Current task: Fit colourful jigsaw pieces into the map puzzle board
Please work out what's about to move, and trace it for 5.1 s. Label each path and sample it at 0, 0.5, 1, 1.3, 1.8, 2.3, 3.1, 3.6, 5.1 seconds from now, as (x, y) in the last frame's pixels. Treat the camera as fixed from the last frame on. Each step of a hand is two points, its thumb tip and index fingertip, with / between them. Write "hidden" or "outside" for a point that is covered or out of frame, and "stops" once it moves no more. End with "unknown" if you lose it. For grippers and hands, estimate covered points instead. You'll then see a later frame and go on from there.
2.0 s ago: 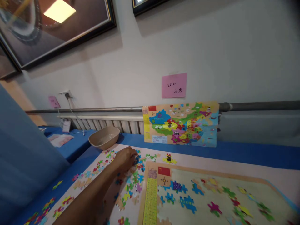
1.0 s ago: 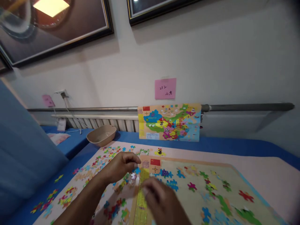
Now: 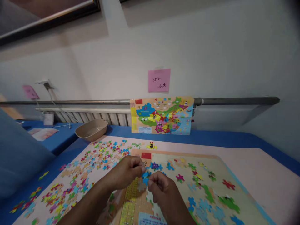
blue jigsaw piece: (145, 172) (148, 170) (151, 164) (158, 160) (156, 172) (153, 174) (153, 174) (152, 175) (156, 175)
left hand: (145, 169)/(141, 173) (148, 169)/(143, 173) (152, 156)/(148, 160) (151, 157)/(151, 160) (139, 167)/(143, 172) (144, 176)/(146, 177) (143, 174)/(147, 176) (143, 175)/(146, 177) (148, 176)/(149, 177)
right hand: (150, 181)/(148, 183) (154, 182)/(148, 175) (156, 167)/(154, 164) (163, 167)/(160, 162) (162, 177)/(159, 173) (159, 180)/(158, 176) (158, 180)/(157, 176) (157, 179)/(157, 177) (162, 180)/(161, 178)

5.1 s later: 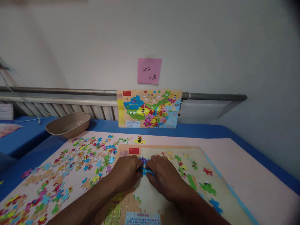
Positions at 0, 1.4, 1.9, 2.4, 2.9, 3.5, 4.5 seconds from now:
right hand: (149, 174)/(149, 172) (149, 174)/(148, 172) (147, 171)/(148, 175) (147, 171)/(147, 174) (145, 171)/(147, 175) (145, 171)/(147, 175) (144, 172)/(142, 173)

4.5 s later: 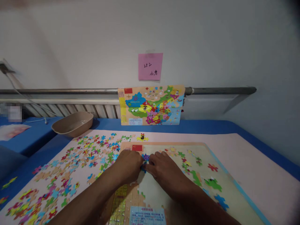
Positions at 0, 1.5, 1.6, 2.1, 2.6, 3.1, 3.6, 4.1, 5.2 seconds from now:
left hand: (138, 166)/(137, 167) (135, 166)/(137, 169) (136, 167)/(138, 170) (136, 168)/(139, 170) (137, 169)/(139, 171) (136, 168)/(139, 170) (126, 163)/(127, 168) (105, 191)/(109, 195) (104, 186)/(107, 187)
right hand: (148, 169)/(146, 170) (164, 167)/(164, 169) (164, 168)/(163, 169) (162, 167)/(161, 170) (161, 165)/(162, 169) (160, 163)/(161, 169) (163, 166)/(162, 169) (162, 173)/(159, 168) (157, 172)/(156, 167)

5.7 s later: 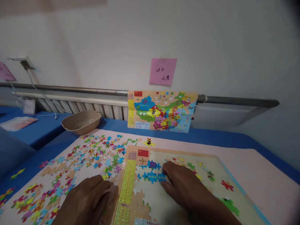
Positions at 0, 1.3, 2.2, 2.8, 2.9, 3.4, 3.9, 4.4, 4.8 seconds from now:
left hand: (107, 190)/(111, 190) (99, 185)/(101, 193) (101, 182)/(100, 193) (104, 181)/(101, 193) (105, 181)/(101, 193) (105, 181)/(101, 193) (102, 182)/(102, 190) (102, 181)/(102, 190) (102, 181)/(100, 193)
right hand: (165, 182)/(165, 178) (166, 174)/(169, 178) (171, 168)/(167, 174) (173, 170)/(170, 175) (174, 171)/(171, 175) (174, 170)/(170, 175) (172, 168)/(165, 170) (171, 168)/(166, 171) (171, 169)/(169, 173)

